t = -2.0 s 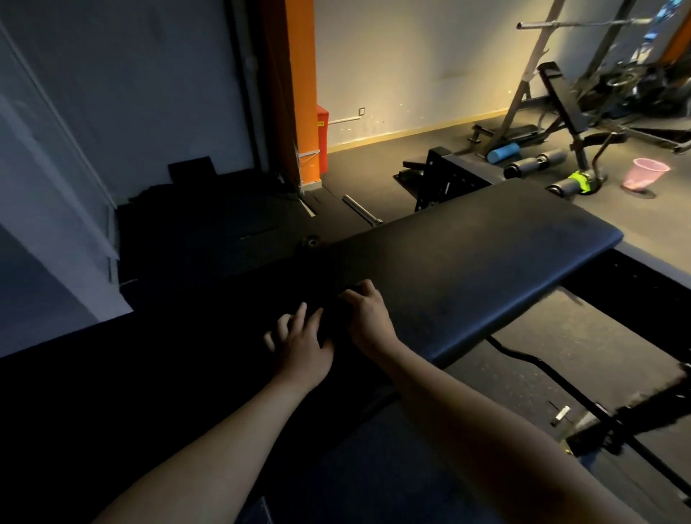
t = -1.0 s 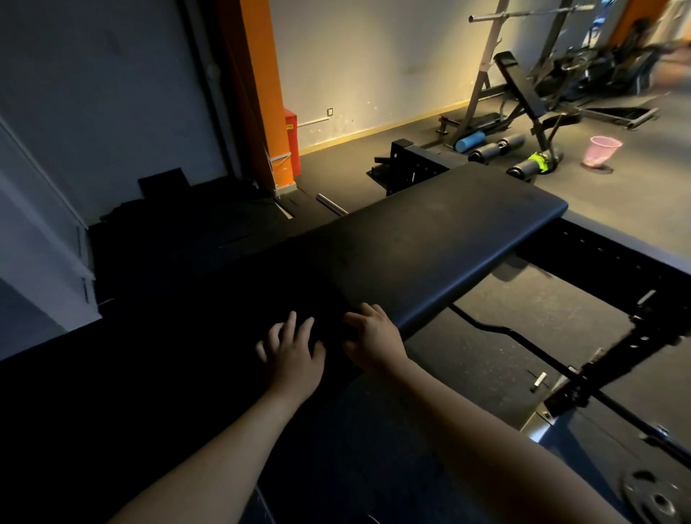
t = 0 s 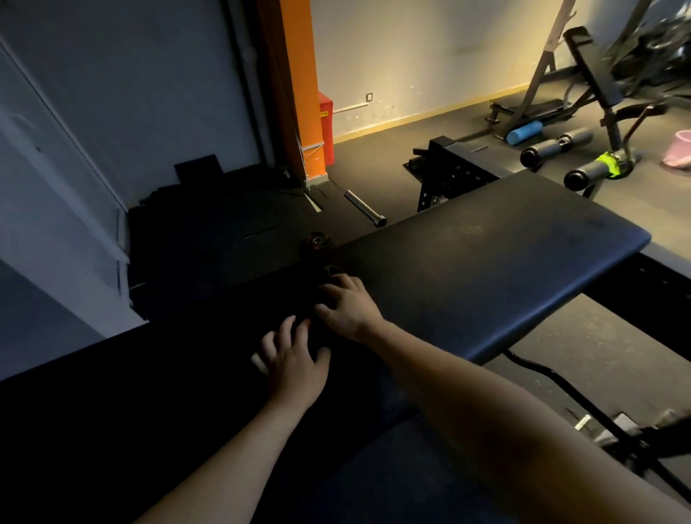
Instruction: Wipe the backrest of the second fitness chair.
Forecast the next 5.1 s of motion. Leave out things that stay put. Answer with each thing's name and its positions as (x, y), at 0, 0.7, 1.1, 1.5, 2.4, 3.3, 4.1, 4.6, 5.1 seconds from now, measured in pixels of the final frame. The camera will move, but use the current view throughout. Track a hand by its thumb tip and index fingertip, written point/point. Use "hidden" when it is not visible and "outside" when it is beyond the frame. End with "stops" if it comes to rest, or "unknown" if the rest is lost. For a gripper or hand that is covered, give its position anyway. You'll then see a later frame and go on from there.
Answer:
dark brown towel: (328, 290) (445, 348) (369, 383) (442, 342) (522, 317) (503, 313) (373, 275) (431, 219) (423, 259)
left hand: (323, 346)/(308, 320) (357, 384)/(353, 354) (348, 396)/(347, 361) (367, 383)/(362, 355) (424, 362)/(413, 336) (427, 363)/(412, 334) (397, 324)/(373, 310) (412, 306)/(392, 284) (421, 303)/(396, 285)
right hand: (318, 305)/(321, 283) (438, 366)/(442, 333) (356, 394)/(357, 369) (432, 368)/(430, 333) (514, 334)/(524, 303) (497, 323)/(499, 303) (373, 294)/(358, 273) (442, 227)/(427, 211) (427, 285)/(413, 261)

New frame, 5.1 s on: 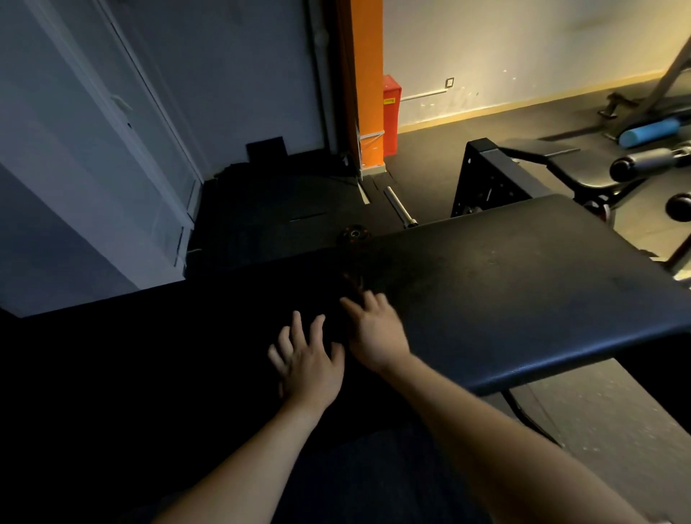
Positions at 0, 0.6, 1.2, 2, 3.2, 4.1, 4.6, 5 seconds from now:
dark brown towel: (353, 292) (436, 335) (495, 378) (577, 337) (681, 330) (624, 357) (527, 383) (475, 404)
left hand: (335, 342)/(319, 314) (372, 375)/(367, 340) (372, 384)/(368, 348) (510, 356)/(504, 328) (534, 342)/(531, 322) (532, 350)/(528, 323) (474, 389)/(477, 353) (432, 390)/(433, 357)
right hand: (347, 323)/(344, 291) (426, 365)/(431, 323) (482, 395)/(501, 368) (593, 347)/(601, 335) outside (630, 364)/(619, 363) (527, 385)/(518, 391) (494, 398)/(477, 399)

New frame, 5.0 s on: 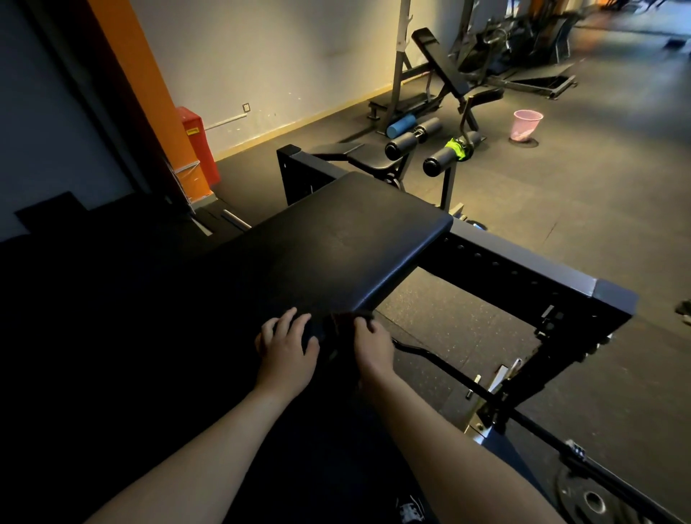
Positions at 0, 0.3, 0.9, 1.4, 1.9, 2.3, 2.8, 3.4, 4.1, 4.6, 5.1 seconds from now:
dark brown towel: (348, 330) (346, 288) (317, 257) (410, 246) (422, 212) (417, 225) (404, 192) (309, 245) (402, 186) (456, 227) (438, 215)
left hand: (314, 336)/(306, 313) (297, 333)/(283, 308) (326, 291)/(306, 275) (371, 278)/(344, 261) (376, 270)/(349, 251) (375, 270)/(348, 250) (349, 263)/(320, 248) (330, 273)/(278, 259) (385, 245)/(363, 227) (419, 247)/(396, 225) (406, 259)/(387, 235)
right hand: (357, 318)/(348, 325) (300, 315)/(295, 279) (332, 266)/(312, 253) (369, 260)/(353, 240) (432, 218)/(424, 200) (378, 228)/(373, 221) (408, 198)/(407, 190) (283, 262)/(268, 259) (405, 196)/(397, 189) (459, 225)/(456, 233) (434, 225)/(427, 220)

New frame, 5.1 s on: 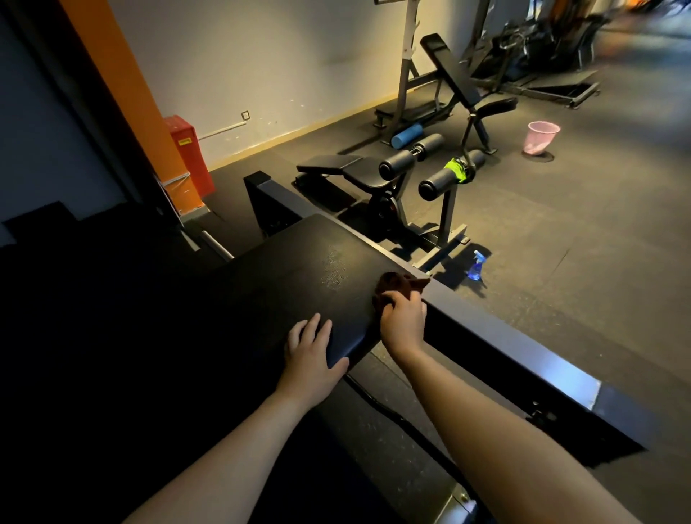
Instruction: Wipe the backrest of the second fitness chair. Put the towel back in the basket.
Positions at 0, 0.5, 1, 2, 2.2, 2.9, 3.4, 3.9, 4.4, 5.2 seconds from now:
dark brown towel: (397, 287) (214, 427) outside hidden hidden outside hidden hidden hidden hidden
left hand: (346, 352)/(328, 315) (210, 437)/(206, 398) outside unknown
right hand: (390, 301)/(385, 291) (225, 411)/(221, 394) outside unknown

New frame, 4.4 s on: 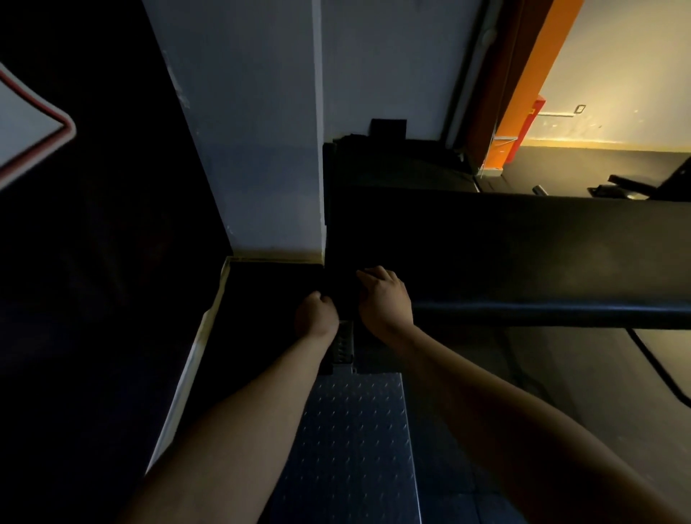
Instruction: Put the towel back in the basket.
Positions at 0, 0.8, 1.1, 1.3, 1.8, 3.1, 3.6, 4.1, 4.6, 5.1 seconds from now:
dark brown towel: (341, 293) outside outside outside hidden hidden hidden hidden outside outside
left hand: (320, 297)/(314, 293) outside outside outside unknown
right hand: (360, 289)/(357, 267) outside outside outside unknown

